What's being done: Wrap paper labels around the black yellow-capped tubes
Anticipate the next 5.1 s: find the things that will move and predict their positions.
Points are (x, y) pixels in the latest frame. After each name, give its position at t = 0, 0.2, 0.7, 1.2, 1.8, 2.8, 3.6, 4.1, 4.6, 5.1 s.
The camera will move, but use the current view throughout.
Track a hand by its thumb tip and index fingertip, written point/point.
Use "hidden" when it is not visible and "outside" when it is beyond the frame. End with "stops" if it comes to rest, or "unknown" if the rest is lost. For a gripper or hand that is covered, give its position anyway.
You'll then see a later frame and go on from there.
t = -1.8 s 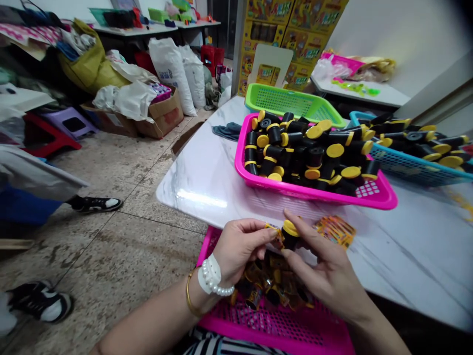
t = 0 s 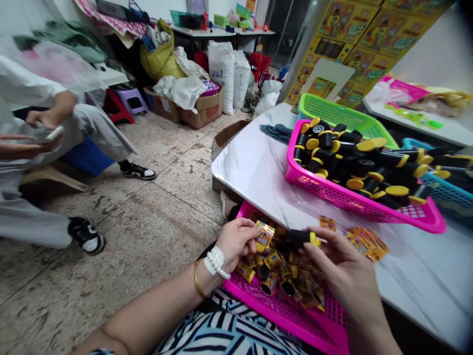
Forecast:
black tube with yellow cap: (302, 238) (306, 244) (312, 243) (304, 237) (297, 222) (309, 244) (306, 237) (303, 237) (303, 241) (307, 243)
yellow printed label sleeve: (264, 235) (272, 233) (289, 230) (288, 228) hidden (272, 228) (286, 233) (283, 233) (286, 232) (289, 239)
left hand: (265, 227)/(257, 229) (272, 222)/(268, 228) (289, 217)/(279, 223) (293, 221)/(283, 228) (303, 235)/(298, 218) (276, 224)/(261, 222) (292, 229)/(277, 225) (289, 230)/(278, 226) (285, 227)/(275, 224) (290, 235)/(281, 225)
right hand: (305, 242)/(309, 228) (311, 249)/(311, 236) (318, 244)/(313, 232) (308, 245)/(309, 232) (304, 227)/(298, 210) (311, 246)/(312, 233) (310, 236)/(312, 233) (306, 237)/(310, 235) (300, 251)/(312, 237) (304, 252)/(317, 239)

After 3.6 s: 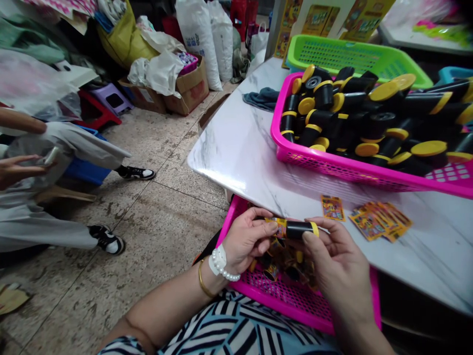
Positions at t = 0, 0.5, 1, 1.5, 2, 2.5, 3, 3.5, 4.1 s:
black tube with yellow cap: (302, 231) (298, 231) (298, 235) (302, 240) (292, 219) (304, 205) (299, 209) (290, 209) (309, 219)
yellow printed label sleeve: (278, 228) (274, 228) (277, 228) (281, 237) (284, 216) (300, 204) (296, 208) (287, 207) (306, 217)
left hand: (282, 225)/(269, 217) (280, 226)/(270, 218) (274, 224)/(266, 217) (280, 233)/(271, 219) (316, 236)/(304, 217) (324, 216)/(314, 203) (313, 214)/(308, 205) (303, 219)/(294, 206) (316, 212)/(304, 221)
right hand: (305, 231)/(310, 224) (301, 232)/(308, 227) (295, 248)/(308, 231) (298, 250)/(313, 234) (298, 233)/(307, 217) (317, 221)/(320, 204) (303, 220)/(307, 206) (303, 220)/(304, 204) (317, 226)/(321, 223)

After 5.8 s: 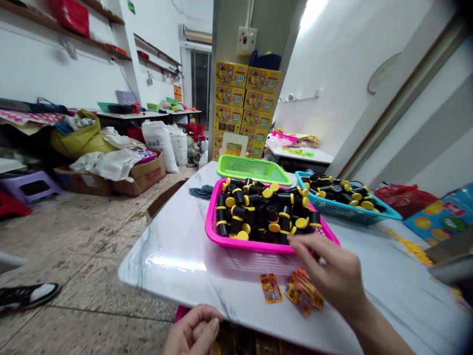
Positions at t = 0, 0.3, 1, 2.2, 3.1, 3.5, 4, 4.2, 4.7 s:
black tube with yellow cap: hidden hidden (283, 241) (243, 290) (242, 293) (243, 291) (248, 295) stops
right hand: (288, 252)/(283, 247) (269, 217)/(271, 205) (279, 239)/(273, 226) (248, 296)/(245, 270) (237, 285)/(243, 285) (240, 284)/(242, 283) (237, 265)/(247, 276) (235, 269)/(238, 268) (247, 264)/(245, 265)

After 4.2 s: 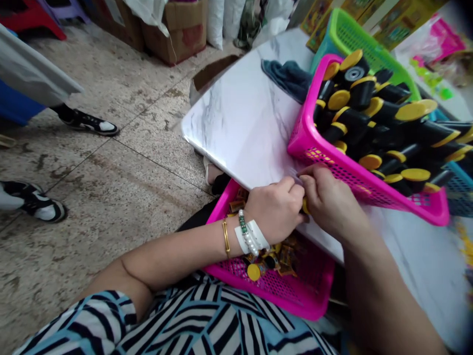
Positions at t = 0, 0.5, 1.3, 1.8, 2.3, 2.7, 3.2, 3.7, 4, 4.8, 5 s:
black tube with yellow cap: (304, 206) (301, 205) (303, 203) (315, 207) (310, 224) (307, 215) (303, 220) (346, 249) (361, 229) (344, 200) (344, 200)
yellow printed label sleeve: (331, 208) (331, 208) (331, 208) (331, 208) (331, 208) (331, 208) (331, 208) (326, 203) (327, 203) (290, 244) (296, 246)
left hand: (306, 216)/(295, 202) (305, 217)/(294, 203) (302, 210)/(308, 200) (319, 220)/(332, 206) (310, 231)/(327, 224) (305, 228)/(313, 219) (299, 224)/(307, 215) (324, 203)/(318, 198) (319, 194)/(321, 196) (281, 240)/(288, 241) (282, 244)/(293, 242)
right hand: (301, 178)/(296, 179) (332, 180)/(311, 180) (318, 197)/(306, 195) (351, 234)/(326, 227) (365, 221)/(335, 216) (325, 212)/(319, 212) (312, 222)/(311, 211) (347, 259)/(357, 244) (359, 231)/(368, 219) (294, 252)/(300, 232) (287, 246)/(285, 239)

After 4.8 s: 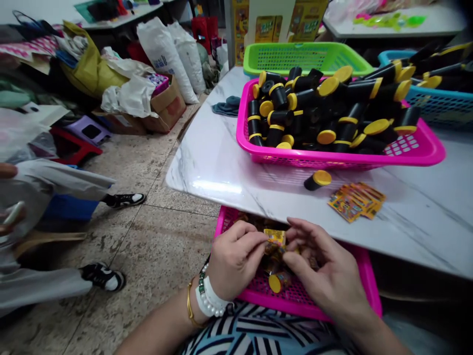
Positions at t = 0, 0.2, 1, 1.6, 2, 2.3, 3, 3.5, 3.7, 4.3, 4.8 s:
black tube with yellow cap: (317, 180) (317, 180) (317, 180) (317, 180) (317, 180) (317, 180) (317, 180) (318, 179) (313, 188) (309, 215) (305, 225)
yellow printed label sleeve: (275, 241) (281, 241) (275, 233) (273, 229) (271, 233) (265, 229) (266, 227) (265, 236) (267, 230) (278, 228) (278, 226)
left hand: (265, 241)/(272, 239) (264, 244)/(273, 238) (258, 233)/(262, 238) (250, 231)/(253, 234) (254, 231)/(258, 236) (256, 232)/(256, 231) (260, 235)/(258, 237) (263, 232)/(259, 235) (268, 233)/(261, 235) (279, 223)/(272, 227) (276, 222)/(270, 227)
right hand: (283, 248)/(286, 226) (276, 244)/(278, 238) (277, 232)/(279, 237) (272, 229)/(272, 234) (272, 233)/(273, 238) (265, 234)/(267, 240) (267, 234)/(268, 236) (315, 193)/(324, 180) (309, 191)/(321, 177) (308, 224)/(312, 208) (303, 227)/(307, 217)

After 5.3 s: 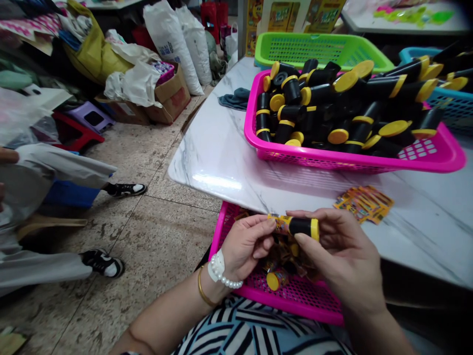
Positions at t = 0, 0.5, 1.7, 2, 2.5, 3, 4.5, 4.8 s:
black tube with yellow cap: (303, 228) (315, 242) (280, 250) (281, 257) (287, 257) (283, 254) hidden hidden
yellow printed label sleeve: (282, 225) (290, 237) (276, 248) (278, 256) (285, 253) (281, 251) hidden hidden
left hand: (280, 222)/(277, 226) (289, 251)/(277, 220) (289, 259)/(286, 247) (284, 241)/(277, 253) (291, 247)/(284, 252) (288, 243)/(282, 259) (276, 215)/(276, 224) (279, 224)/(281, 228)
right hand: (298, 234)/(310, 222) (304, 250)/(318, 230) (287, 261)/(288, 249) (287, 265)/(282, 244) (298, 263)/(296, 254) (290, 260)/(288, 257) (299, 219)/(302, 243) (297, 221)/(300, 245)

